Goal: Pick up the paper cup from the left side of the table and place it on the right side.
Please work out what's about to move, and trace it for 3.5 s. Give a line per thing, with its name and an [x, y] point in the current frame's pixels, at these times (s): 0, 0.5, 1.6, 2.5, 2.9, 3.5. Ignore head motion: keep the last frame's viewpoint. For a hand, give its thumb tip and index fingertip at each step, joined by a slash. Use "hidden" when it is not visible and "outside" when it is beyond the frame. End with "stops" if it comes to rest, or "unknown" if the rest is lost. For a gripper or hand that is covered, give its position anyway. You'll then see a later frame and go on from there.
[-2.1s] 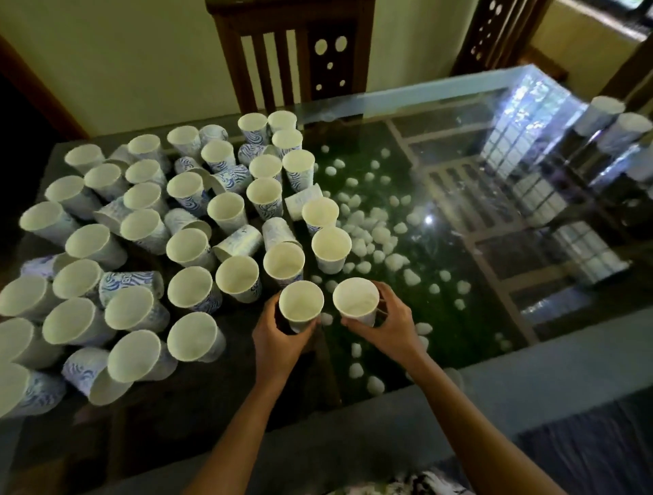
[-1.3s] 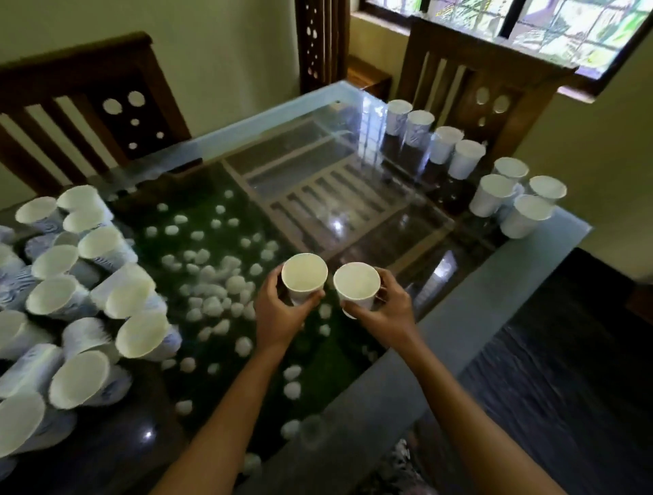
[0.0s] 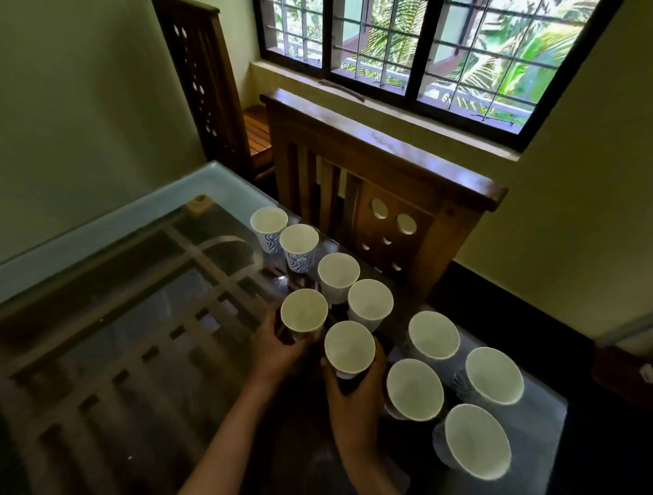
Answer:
left hand: [323, 334]/[298, 302] [308, 359]/[276, 315] unknown
right hand: [323, 358]/[366, 333] [323, 390]/[381, 355] unknown

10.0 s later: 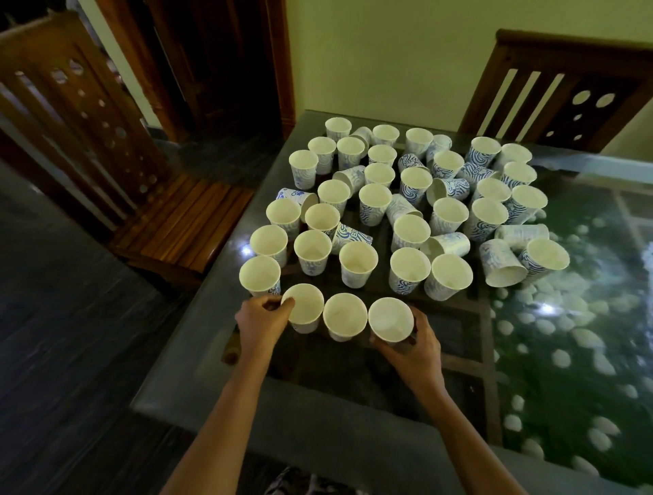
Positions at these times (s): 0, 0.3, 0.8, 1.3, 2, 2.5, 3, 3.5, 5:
white paper cup with blue pattern: [302, 307] [300, 312] [299, 316] [309, 356] outside outside outside outside outside
white paper cup with blue pattern: [391, 322] [391, 322] [390, 324] [399, 358] outside outside outside outside outside
left hand: [291, 302]/[283, 297] [307, 323]/[283, 293] [320, 335]/[284, 295] [329, 380]/[299, 338] outside outside outside outside outside
right hand: [370, 340]/[401, 305] [371, 340]/[402, 306] [369, 341]/[403, 308] [376, 374]/[414, 343] outside outside outside outside outside

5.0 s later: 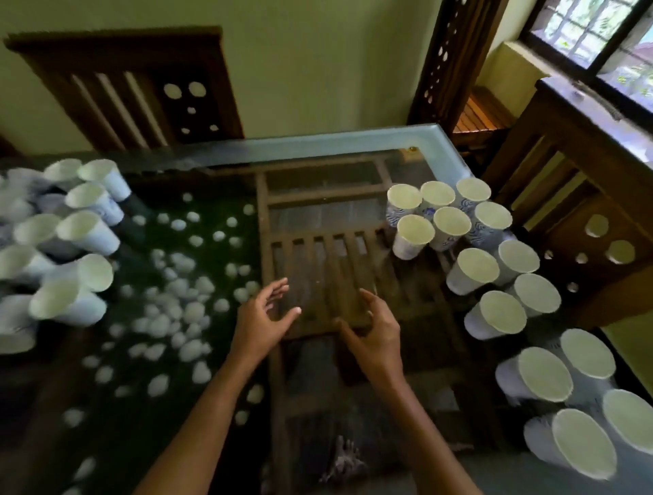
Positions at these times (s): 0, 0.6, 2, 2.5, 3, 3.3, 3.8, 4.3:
white paper cup with blue pattern: outside outside outside outside outside [28, 407] [174, 466] [331, 401]
left hand: [292, 316]/[280, 284] outside outside outside outside outside outside [301, 487]/[299, 412]
right hand: [332, 324]/[353, 293] outside outside outside outside outside outside outside

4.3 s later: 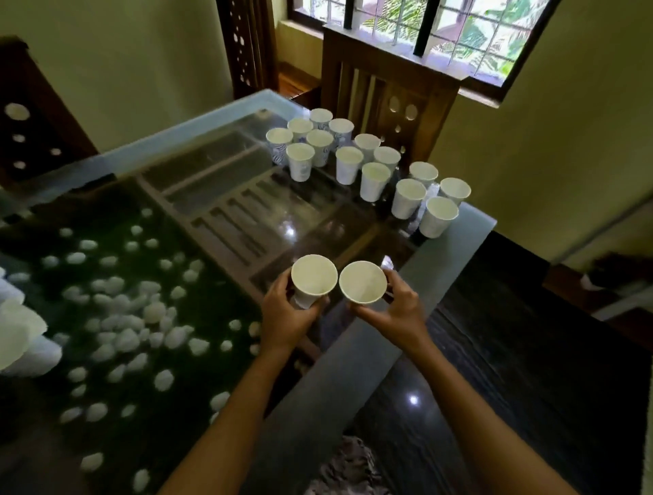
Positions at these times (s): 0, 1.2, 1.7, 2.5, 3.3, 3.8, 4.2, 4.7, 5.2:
white paper cup with blue pattern: [313, 280] [323, 177] stops
white paper cup with blue pattern: [362, 285] [357, 190] stops
left hand: [328, 300]/[300, 268] [334, 187]/[309, 176] [285, 258]/[255, 235] outside outside outside outside outside outside
right hand: [348, 306]/[369, 271] [345, 201]/[362, 184] [331, 244]/[344, 218] outside outside outside outside outside outside

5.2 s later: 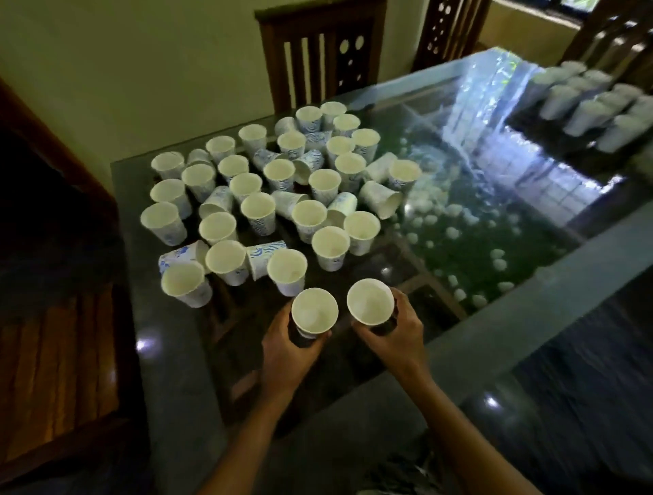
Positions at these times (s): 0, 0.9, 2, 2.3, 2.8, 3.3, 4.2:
white paper cup with blue pattern: [314, 313] [618, 241] outside outside outside outside hidden
white paper cup with blue pattern: [370, 304] outside outside outside outside outside hidden
left hand: [329, 330]/[302, 299] [637, 259]/[612, 225] outside outside/[649, 143] outside/[643, 160] [620, 223]/[605, 196] [388, 388]/[347, 374]
right hand: [353, 323]/[381, 288] outside outside outside outside outside [439, 333]/[417, 290]

